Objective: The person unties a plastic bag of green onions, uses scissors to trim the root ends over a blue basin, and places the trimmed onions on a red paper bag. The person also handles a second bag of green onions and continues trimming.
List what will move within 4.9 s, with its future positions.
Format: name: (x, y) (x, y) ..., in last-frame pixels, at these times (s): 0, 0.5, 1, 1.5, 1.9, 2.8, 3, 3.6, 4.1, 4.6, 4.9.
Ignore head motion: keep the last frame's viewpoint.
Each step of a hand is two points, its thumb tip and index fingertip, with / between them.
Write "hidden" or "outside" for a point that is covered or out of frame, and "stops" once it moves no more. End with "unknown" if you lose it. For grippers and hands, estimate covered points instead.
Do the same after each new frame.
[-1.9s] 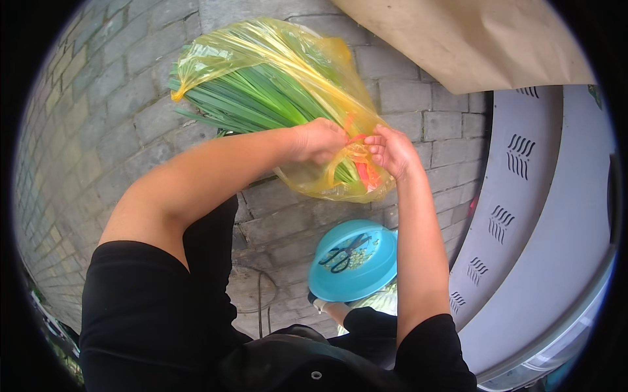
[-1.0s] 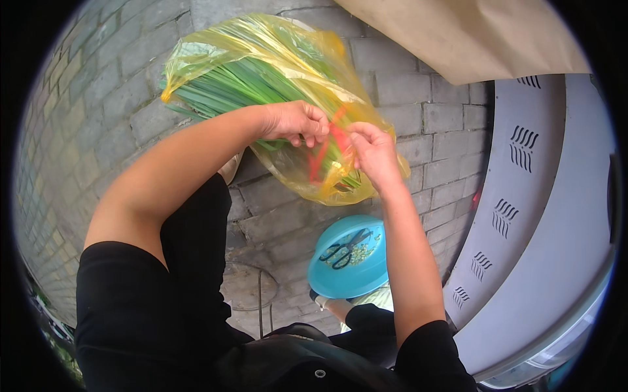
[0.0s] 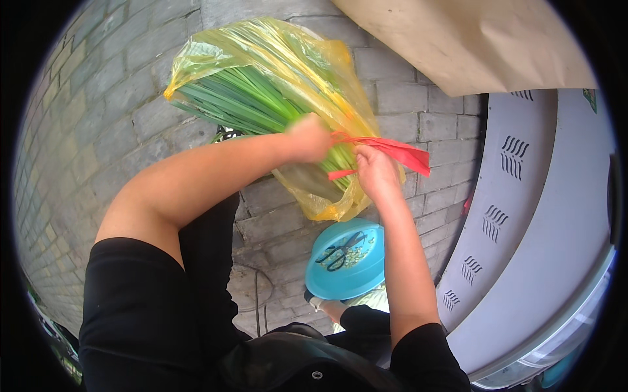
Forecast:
yellow plastic bag of green onions: (286, 98) (283, 100) (285, 101) (294, 102) (291, 102) (289, 104) (289, 104) (294, 111) (302, 113) (315, 112) (320, 103)
red plastic tie strip: (371, 145) (336, 118) (352, 116) (362, 175) (333, 174) (315, 168) (316, 172) (306, 188) (340, 172) (402, 112) (400, 121)
left hand: (314, 151)/(326, 149) (313, 154)/(326, 151) (319, 153)/(330, 143) (335, 139)/(330, 147) (321, 155)/(318, 157) (314, 153)/(311, 159) (312, 157)/(311, 163) (286, 187)/(284, 186) (324, 175)/(318, 167) (296, 241)/(288, 233) (270, 214)/(273, 214)
right hand: (359, 159)/(355, 148) (346, 144)/(341, 139) (342, 137)/(342, 142) (350, 170)/(344, 168) (347, 166)/(345, 154) (325, 148)/(325, 153) (334, 159)/(333, 161) (293, 244)/(282, 225) (368, 167)/(369, 166) (453, 88)/(447, 96) (431, 113)/(444, 103)

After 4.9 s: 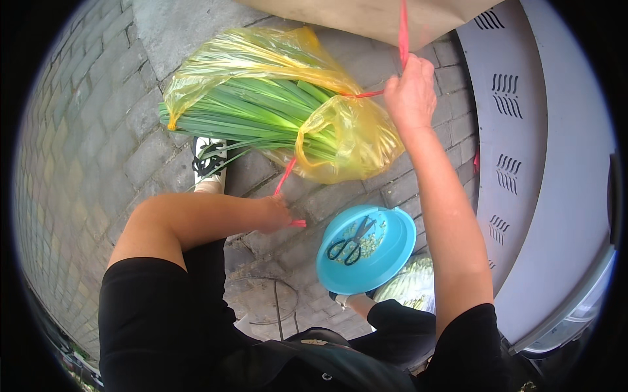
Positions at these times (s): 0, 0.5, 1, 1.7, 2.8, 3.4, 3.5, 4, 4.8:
yellow plastic bag of green onions: (285, 103) (317, 112) (317, 112) (312, 118) (325, 115) (329, 118) (327, 117) (361, 139) (403, 162)
red plastic tie strip: (371, 94) (351, 166) (367, 225) (367, 225) (380, 166) (374, 178) (373, 179) (346, 177) (299, 213)
bunch of green onions: (270, 116) (270, 116) (270, 116) (270, 116) (285, 131) (278, 140) (280, 138) (270, 146) (270, 148)
left hand: (274, 222)/(277, 221) (285, 230)/(287, 222) (357, 313)/(367, 299) (304, 161)/(305, 158) (334, 147)/(352, 137) (331, 148)/(341, 138) (334, 146)/(341, 136) (300, 162)/(309, 151) (296, 164)/(313, 154)
right hand: (397, 76)/(407, 60) (364, 285)/(367, 273) (327, 321)/(330, 314) (337, 278)/(332, 275) (363, 198)/(375, 172) (360, 200)/(371, 177) (362, 202)/(373, 179) (362, 211)/(355, 194) (368, 201)/(366, 184)

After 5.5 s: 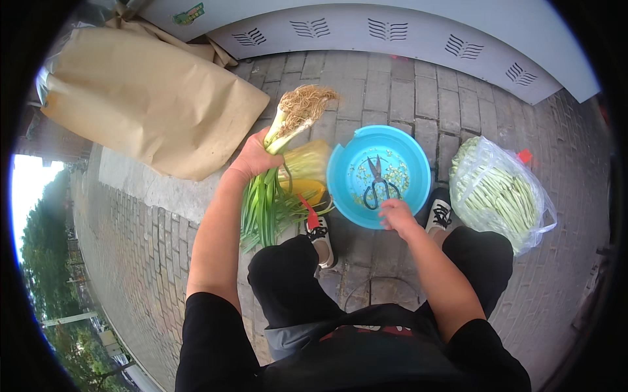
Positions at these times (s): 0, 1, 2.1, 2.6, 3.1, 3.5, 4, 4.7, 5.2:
bunch of green onions: (270, 157) (314, 184) (308, 190) (308, 188) (305, 185) (314, 183) (312, 184) stops
black scissors: (379, 184) (384, 193) (391, 213) (385, 216) (382, 214) stops
left hand: (285, 159)/(286, 139) (348, 172)/(346, 165) (364, 194)/(368, 180) (354, 189)/(358, 177) (346, 178)/(345, 169) (363, 185)/(364, 178) (371, 199)/(371, 196) (350, 186)/(347, 184) (358, 191)/(353, 190)
right hand: (385, 210)/(383, 206) (378, 193)/(383, 189) (380, 212)/(380, 211) (377, 217)/(378, 220) (372, 211)/(375, 217) (369, 210)/(372, 212) (377, 213)/(376, 221) stops

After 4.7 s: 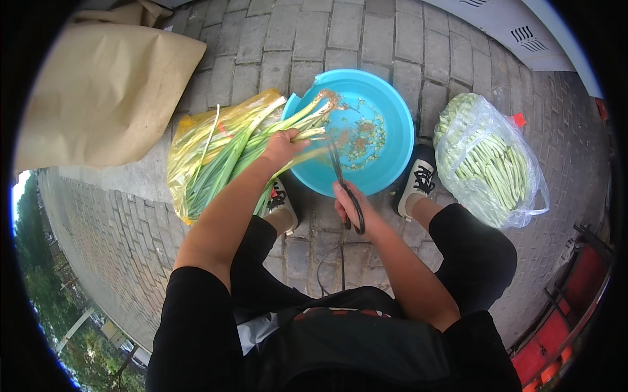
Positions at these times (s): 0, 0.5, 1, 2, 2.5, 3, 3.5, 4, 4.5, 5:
black scissors: (344, 188) (350, 187) (358, 188) (353, 191) (358, 190) stops
left hand: (310, 144)/(307, 141) (321, 150)/(315, 150) (313, 158)/(314, 150) (314, 167)/(330, 155) (324, 170)/(331, 157) (273, 161)/(272, 158) (277, 161)/(274, 157) (283, 158)/(280, 155) (290, 139)/(291, 142) (335, 156)/(332, 158)
right hand: (337, 183)/(336, 186) (342, 180)/(340, 190) (350, 183)/(351, 189) (344, 188)/(345, 191) (350, 189)/(354, 198) (349, 182)/(353, 184) (341, 187)/(349, 183) (344, 187)/(351, 185) (338, 191)/(348, 180) (348, 190)/(345, 189)

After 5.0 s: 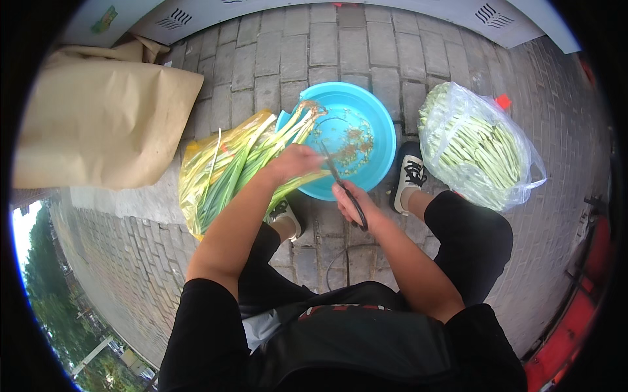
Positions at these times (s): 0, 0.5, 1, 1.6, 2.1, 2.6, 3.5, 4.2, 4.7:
black scissors: (341, 184) (349, 182) (354, 177) (346, 178) (357, 178) (352, 183) (351, 185) (359, 182) (356, 170)
left hand: (321, 160)/(320, 163) (319, 150)/(321, 149) (321, 147)/(319, 143) (311, 136)/(310, 126) (317, 143)/(317, 142) (320, 144)/(319, 143) (328, 162)/(333, 154) (317, 132)/(316, 128) (319, 137)/(318, 132)
right hand: (333, 187)/(334, 189) (338, 186)/(346, 180) (344, 179)/(349, 183) (335, 178)/(345, 173) (344, 179)/(349, 180) (338, 185)/(349, 184) (339, 184)/(347, 184) (351, 178)/(352, 189) (348, 162)/(348, 176)

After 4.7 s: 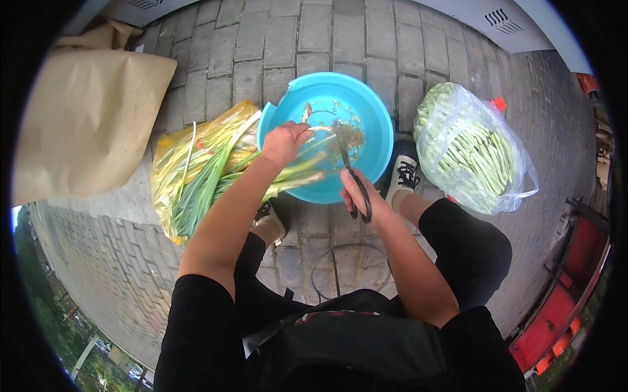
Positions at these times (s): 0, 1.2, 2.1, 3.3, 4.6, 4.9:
black scissors: (351, 174) (354, 175) (353, 179) (467, 145) (460, 139) (460, 139)
left hand: (308, 134)/(307, 127) (320, 146)/(322, 142) (316, 143)/(318, 138) (205, 149)/(209, 142) (208, 175)/(207, 169) (207, 174)/(207, 170)
right hand: (345, 168)/(341, 179) (346, 175)/(347, 178) (342, 178)/(346, 181) (451, 139)/(465, 143) (362, 201)/(360, 184) (367, 211)/(369, 194)

